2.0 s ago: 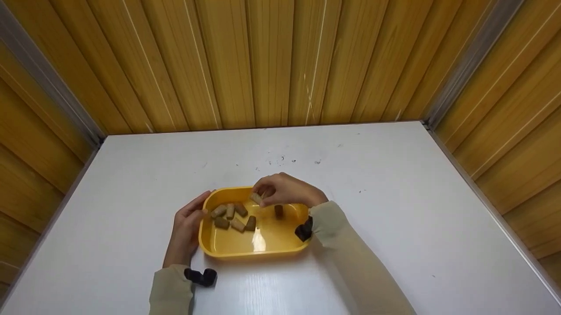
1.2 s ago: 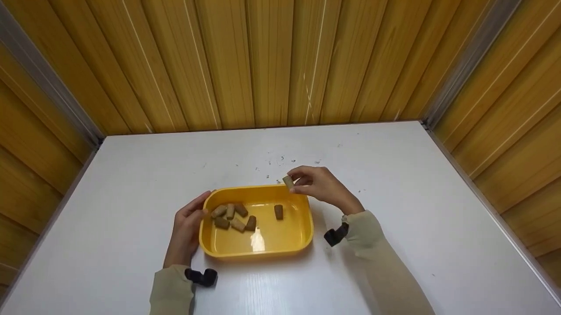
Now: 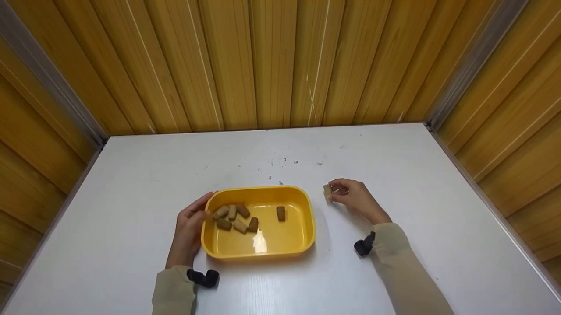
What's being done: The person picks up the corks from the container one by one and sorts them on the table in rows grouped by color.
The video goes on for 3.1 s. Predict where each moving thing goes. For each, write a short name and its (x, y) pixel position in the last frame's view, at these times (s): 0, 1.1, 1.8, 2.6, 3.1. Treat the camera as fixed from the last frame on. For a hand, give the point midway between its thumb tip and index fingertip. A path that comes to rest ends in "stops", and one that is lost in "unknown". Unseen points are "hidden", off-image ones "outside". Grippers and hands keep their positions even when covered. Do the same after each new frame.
right hand: (333, 194) (336, 196) (333, 196) (329, 187) (305, 181)

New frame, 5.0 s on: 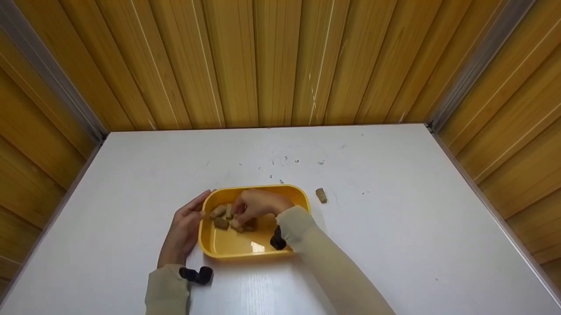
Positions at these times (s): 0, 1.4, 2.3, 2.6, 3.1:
light tan cork: (237, 226) (236, 227) (241, 212) (247, 206) (266, 195)
right hand: (239, 225) (237, 230) (244, 214) (250, 209) (269, 197)

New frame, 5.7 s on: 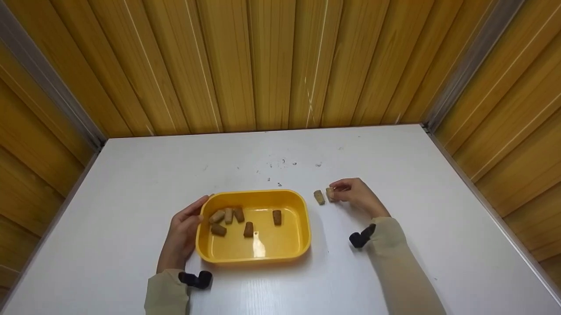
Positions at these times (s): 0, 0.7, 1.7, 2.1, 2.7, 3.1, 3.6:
right hand: (335, 194) (336, 194) (337, 190) (333, 181) (306, 180) (290, 186) (264, 196)

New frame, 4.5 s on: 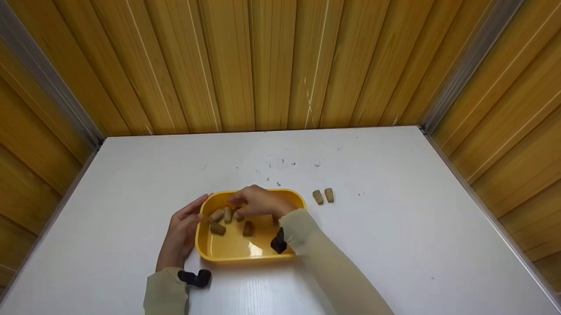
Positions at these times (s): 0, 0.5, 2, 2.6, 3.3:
light tan cork: (228, 215) (227, 216) (228, 222) (230, 229) (233, 226)
right hand: (235, 213) (236, 219) (234, 227) (233, 235) (235, 230)

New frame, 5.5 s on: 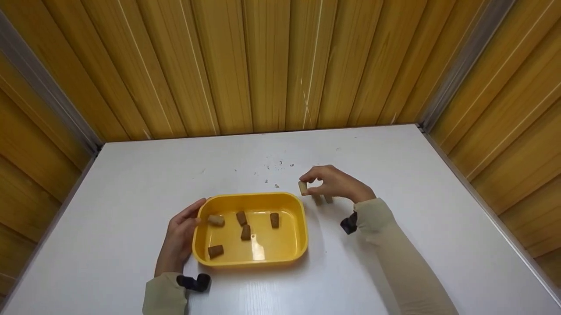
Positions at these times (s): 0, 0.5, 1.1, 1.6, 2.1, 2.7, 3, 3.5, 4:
light tan cork: (303, 188) (323, 187) (335, 191) (339, 195) stops
right hand: (307, 191) (328, 190) (341, 193) (345, 196) (345, 197) (343, 196) (343, 194) (335, 188) (311, 185)

